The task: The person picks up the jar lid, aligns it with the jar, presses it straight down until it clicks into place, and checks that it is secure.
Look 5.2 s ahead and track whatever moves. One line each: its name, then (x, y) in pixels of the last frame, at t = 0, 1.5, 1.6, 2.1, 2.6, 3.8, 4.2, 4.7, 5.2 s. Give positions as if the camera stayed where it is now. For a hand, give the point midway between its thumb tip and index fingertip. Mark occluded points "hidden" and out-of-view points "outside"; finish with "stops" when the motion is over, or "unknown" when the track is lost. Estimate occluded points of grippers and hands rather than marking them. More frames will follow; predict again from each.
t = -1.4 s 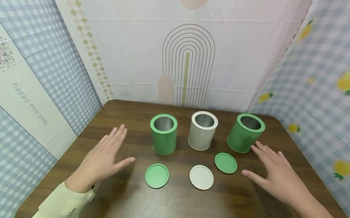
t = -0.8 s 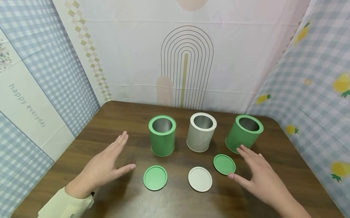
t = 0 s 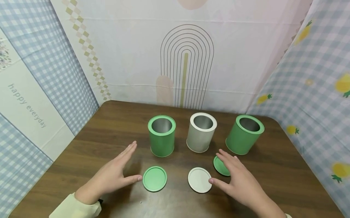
round green tin lid: (155, 179) (155, 179) (155, 179) (155, 179) (157, 179) (158, 166) (157, 161) (156, 156) (156, 152)
left hand: (141, 159) (154, 176) (153, 176) (152, 176) (155, 177) (155, 165) (152, 161) (151, 157) (151, 152)
right hand: (213, 166) (181, 173) (180, 173) (169, 182) (165, 184) (166, 168) (165, 165) (164, 161) (164, 157)

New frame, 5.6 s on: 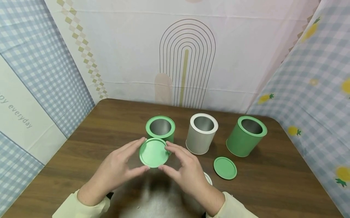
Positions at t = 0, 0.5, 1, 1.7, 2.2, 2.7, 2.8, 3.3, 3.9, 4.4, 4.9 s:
round green tin lid: (154, 153) (153, 150) (154, 145) (154, 142) (154, 138) (155, 134) (155, 133) (157, 129) (158, 126) (159, 125) (160, 124)
left hand: (149, 153) (149, 150) (148, 146) (148, 142) (148, 139) (150, 135) (150, 134) (152, 129) (154, 126) (153, 124) (155, 123)
right hand: (163, 158) (163, 155) (163, 150) (163, 145) (164, 142) (165, 136) (165, 136) (166, 132) (167, 128) stops

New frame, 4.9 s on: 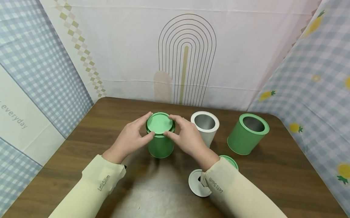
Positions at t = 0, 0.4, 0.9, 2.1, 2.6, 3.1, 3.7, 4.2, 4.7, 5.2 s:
left hand: (155, 122) (154, 122) (155, 122) (156, 122) (155, 122) (155, 122) (157, 123) (162, 129) (171, 135) (179, 144)
right hand: (168, 125) (168, 124) (168, 124) (166, 124) (167, 124) (168, 124) (171, 128) (178, 133) (184, 140) (190, 147)

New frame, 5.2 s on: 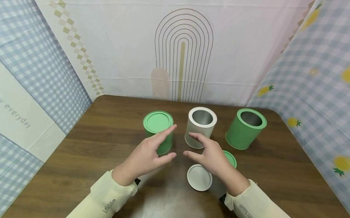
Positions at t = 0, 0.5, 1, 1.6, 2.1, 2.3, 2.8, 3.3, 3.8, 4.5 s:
round white tin lid: (200, 177) (200, 177) (200, 177) (200, 177) (200, 177) (200, 177) (200, 177) (200, 177) (199, 177) (200, 170)
left hand: (177, 140) (183, 150) (187, 156) (188, 160) (189, 163) (190, 166) (189, 170) (191, 173) (191, 175) (193, 167)
right hand: (188, 143) (193, 149) (201, 155) (206, 162) (207, 167) (207, 170) (207, 174) (208, 178) (208, 176) (208, 171)

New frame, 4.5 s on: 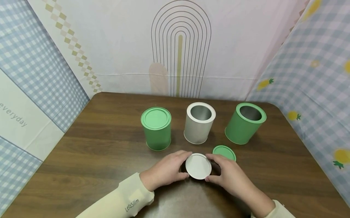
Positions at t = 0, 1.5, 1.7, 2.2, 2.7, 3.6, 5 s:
round white tin lid: (199, 166) (198, 152) (197, 150) (200, 144) (201, 139) (202, 127) (202, 113)
left hand: (191, 163) (191, 150) (190, 148) (191, 144) (193, 139) (194, 127) (197, 113)
right hand: (207, 167) (207, 153) (207, 151) (209, 146) (211, 141) (212, 131) (213, 116)

